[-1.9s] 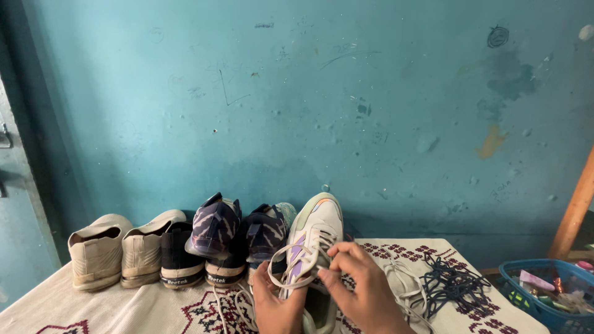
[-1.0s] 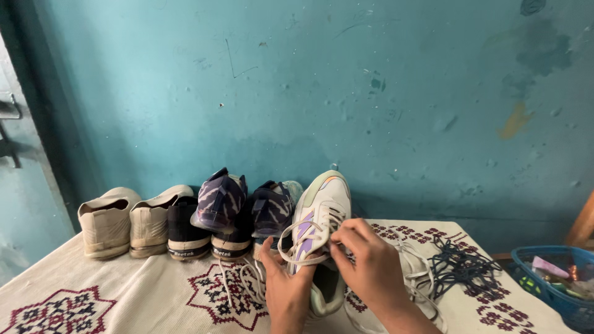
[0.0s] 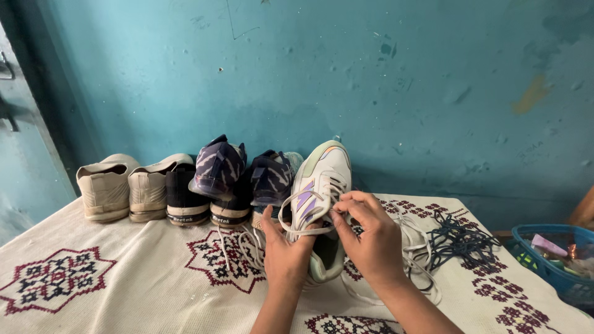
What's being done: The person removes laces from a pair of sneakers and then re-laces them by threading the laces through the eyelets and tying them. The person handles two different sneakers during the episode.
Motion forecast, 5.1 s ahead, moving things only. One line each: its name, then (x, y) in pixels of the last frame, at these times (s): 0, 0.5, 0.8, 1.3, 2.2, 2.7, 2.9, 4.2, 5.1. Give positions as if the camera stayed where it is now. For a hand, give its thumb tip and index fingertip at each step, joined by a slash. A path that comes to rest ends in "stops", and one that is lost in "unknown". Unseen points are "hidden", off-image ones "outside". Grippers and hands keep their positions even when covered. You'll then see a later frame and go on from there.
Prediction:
white sneaker with purple logo: (321, 208) (324, 208) (322, 209) (322, 210) (323, 210) (323, 212) (321, 211) (319, 211) (343, 218)
off-white sneaker shoelace: (329, 210) (345, 203) (328, 207) (330, 206) (331, 210) (331, 213) (331, 211) (326, 201) (364, 205)
left hand: (316, 227)/(266, 208) (318, 225)/(268, 206) (318, 228)/(269, 209) (320, 221)/(270, 207) (325, 221)/(270, 210) (316, 230)/(315, 212) (322, 222)/(268, 212) (322, 221)/(268, 211) (337, 243)/(305, 210)
right hand: (335, 215)/(339, 208) (386, 194)/(387, 195) (335, 221)/(341, 203) (345, 210)/(346, 205) (344, 211)/(347, 207) (342, 217)/(347, 219) (340, 219)/(348, 218) (334, 206)/(336, 200) (378, 189)/(384, 187)

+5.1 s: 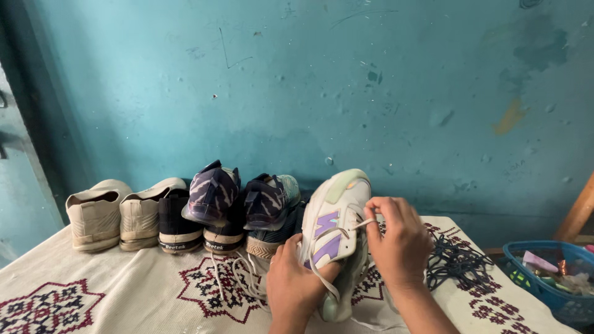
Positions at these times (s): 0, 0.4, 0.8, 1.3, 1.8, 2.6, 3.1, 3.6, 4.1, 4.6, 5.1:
white sneaker with purple logo: (336, 241) (333, 244) (340, 244) (332, 248) (331, 240) (317, 232) (317, 234) (321, 234) stops
off-white sneaker shoelace: (356, 227) (350, 233) (358, 231) (353, 232) (350, 227) (338, 236) (336, 225) (342, 228) (349, 220) (349, 221) (341, 223)
left hand: (331, 267)/(298, 233) (328, 265)/(295, 236) (334, 265)/(301, 235) (325, 262)/(286, 238) (328, 260)/(278, 219) (315, 251)/(263, 228) (318, 249)/(265, 227) (325, 252)/(266, 225) (324, 259)/(266, 219) (325, 260)/(265, 221) (313, 248)/(267, 230)
right hand: (369, 211)/(375, 209) (364, 236)/(365, 230) (378, 214)/(380, 214) (368, 223)/(377, 240) (361, 216)/(373, 225) (374, 255)/(369, 244) (347, 243)/(339, 224) (345, 241)/(345, 231) (374, 213)/(366, 221) (360, 202)/(361, 202) (381, 198)/(387, 180)

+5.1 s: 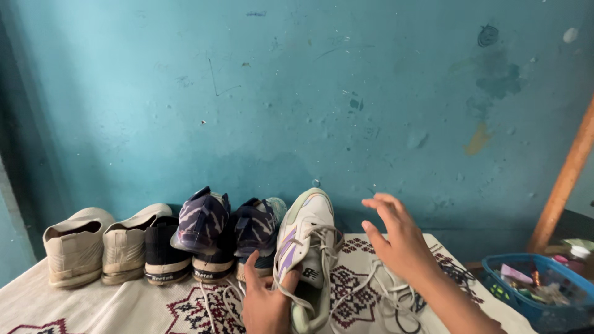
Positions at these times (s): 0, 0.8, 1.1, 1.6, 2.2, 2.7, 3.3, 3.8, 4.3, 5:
white sneaker with purple logo: (306, 258) (307, 261) (310, 262) (310, 263) (313, 260) (323, 269) (325, 266) (321, 267) (325, 263) (325, 263)
off-white sneaker shoelace: (325, 243) (326, 247) (324, 248) (319, 253) (334, 244) (330, 274) (339, 253) (332, 256) stops
left hand: (299, 269)/(252, 253) (307, 273)/(251, 250) (310, 275)/(251, 250) (311, 282)/(251, 247) (323, 273)/(262, 248) (334, 294)/(297, 249) (328, 273)/(281, 257) (328, 283)/(300, 255) (306, 274)/(302, 259) (303, 274)/(296, 263)
right hand: (362, 217)/(367, 200) (336, 258)/(335, 245) (335, 248)/(336, 243) (327, 258)/(328, 250) (353, 235)/(346, 237) (334, 231)/(331, 233) (348, 251)/(350, 247) (337, 265)/(340, 256) (352, 253)/(346, 253) (352, 268)/(358, 269)

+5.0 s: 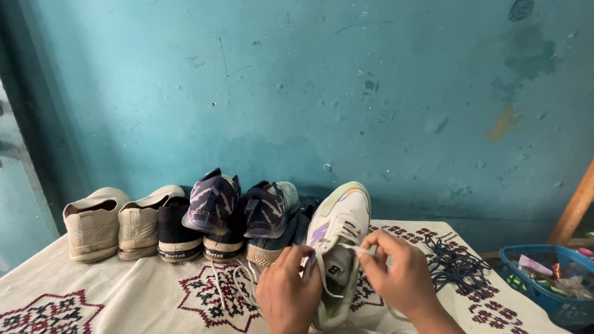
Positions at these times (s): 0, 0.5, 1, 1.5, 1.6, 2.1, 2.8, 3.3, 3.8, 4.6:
off-white sneaker shoelace: (347, 245) (363, 245) (367, 240) (353, 244) (353, 244) (349, 251) (345, 249) (353, 249) stops
left hand: (315, 261)/(308, 250) (319, 264)/(304, 256) (319, 262)/(306, 256) (326, 269)/(314, 242) (326, 269)/(312, 236) (326, 266)/(328, 240) (324, 267)/(323, 245) (325, 270)/(316, 249) (329, 273)/(316, 251) (330, 280)/(321, 231)
right hand: (365, 257)/(371, 258) (400, 224)/(393, 240) (427, 217)/(421, 232) (347, 263)/(353, 250) (347, 258)/(354, 249) (353, 258)/(354, 256) (352, 260)/(352, 252) (397, 235)/(408, 216) (360, 255)/(364, 256) (284, 146)/(277, 160)

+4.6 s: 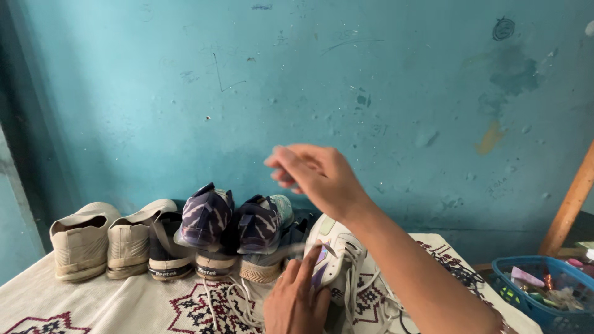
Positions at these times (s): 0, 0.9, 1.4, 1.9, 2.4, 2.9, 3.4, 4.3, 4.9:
white sneaker with purple logo: (331, 265) (335, 257) (338, 262) (336, 264) (339, 266) (337, 267) (337, 263) (334, 262) (224, 266)
off-white sneaker shoelace: (347, 262) (345, 251) (349, 254) (353, 251) (359, 251) (358, 251) (347, 253) (348, 246) (244, 253)
left hand: (325, 292)/(315, 243) (318, 277)/(306, 243) (317, 278)/(298, 243) (312, 275)/(299, 258) (313, 275)/(300, 272) (312, 275)/(298, 274) (316, 273)/(302, 275) (308, 269)/(306, 254) (191, 279)/(186, 267)
right hand: (278, 160)/(271, 173) (341, 265)/(345, 256) (371, 261)/(369, 260) (392, 237)/(386, 253) (409, 231)/(403, 243) (419, 230)/(418, 245) (344, 262)/(349, 249) (378, 231)/(373, 237) (285, 236)/(282, 239)

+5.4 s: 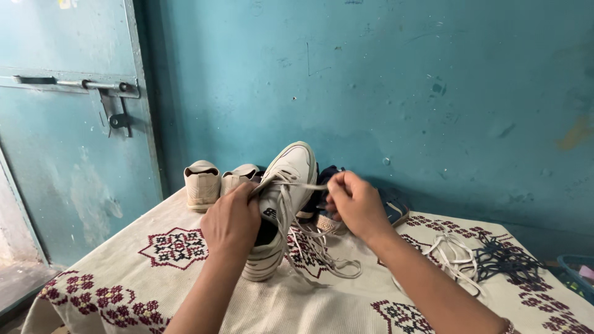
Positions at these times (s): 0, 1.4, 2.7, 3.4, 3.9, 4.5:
white sneaker with purple logo: (279, 206) (249, 199) (255, 203) (256, 203) (252, 211) (248, 213)
off-white sneaker shoelace: (287, 193) (258, 200) (264, 210) (259, 197) (260, 190) (260, 190)
left hand: (256, 198)/(254, 186) (235, 183)/(233, 174) (252, 203)/(257, 176) (269, 207)/(256, 191) (239, 164)/(236, 177) (240, 166)/(215, 150)
right hand: (331, 185)/(329, 190) (281, 206)/(284, 204) (258, 180)/(252, 184) (267, 183)/(270, 176) (272, 182)/(269, 188) (273, 184)/(268, 194)

